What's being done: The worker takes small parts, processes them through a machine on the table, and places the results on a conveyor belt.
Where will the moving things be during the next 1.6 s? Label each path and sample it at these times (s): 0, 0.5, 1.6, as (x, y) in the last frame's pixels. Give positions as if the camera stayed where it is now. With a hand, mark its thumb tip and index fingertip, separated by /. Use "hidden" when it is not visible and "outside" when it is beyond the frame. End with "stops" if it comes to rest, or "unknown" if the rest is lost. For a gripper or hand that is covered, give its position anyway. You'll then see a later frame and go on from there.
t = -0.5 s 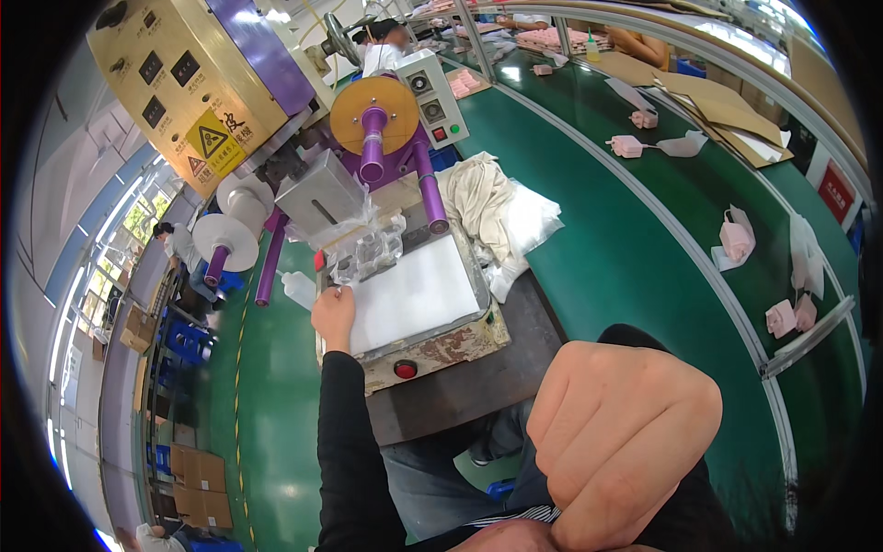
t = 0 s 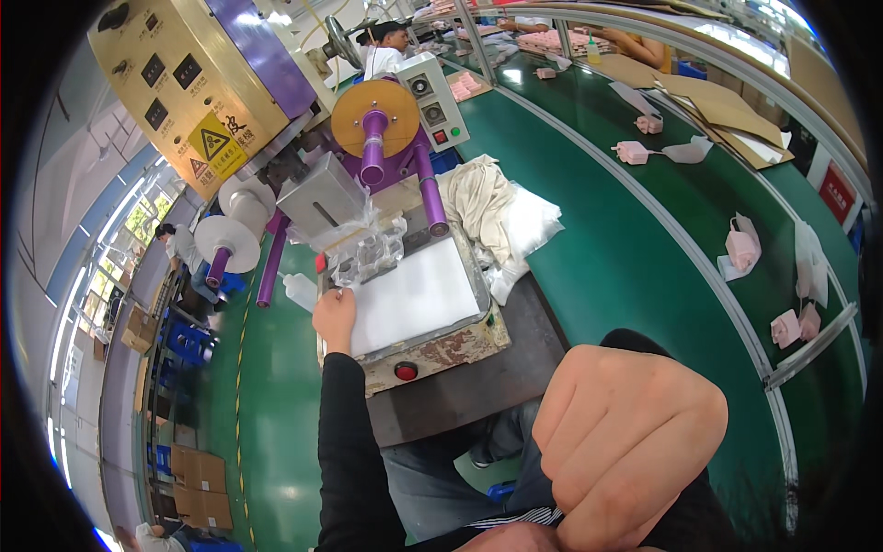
right hand: (566, 529)/(571, 513) (623, 515)/(597, 493) (550, 543)/(553, 521)

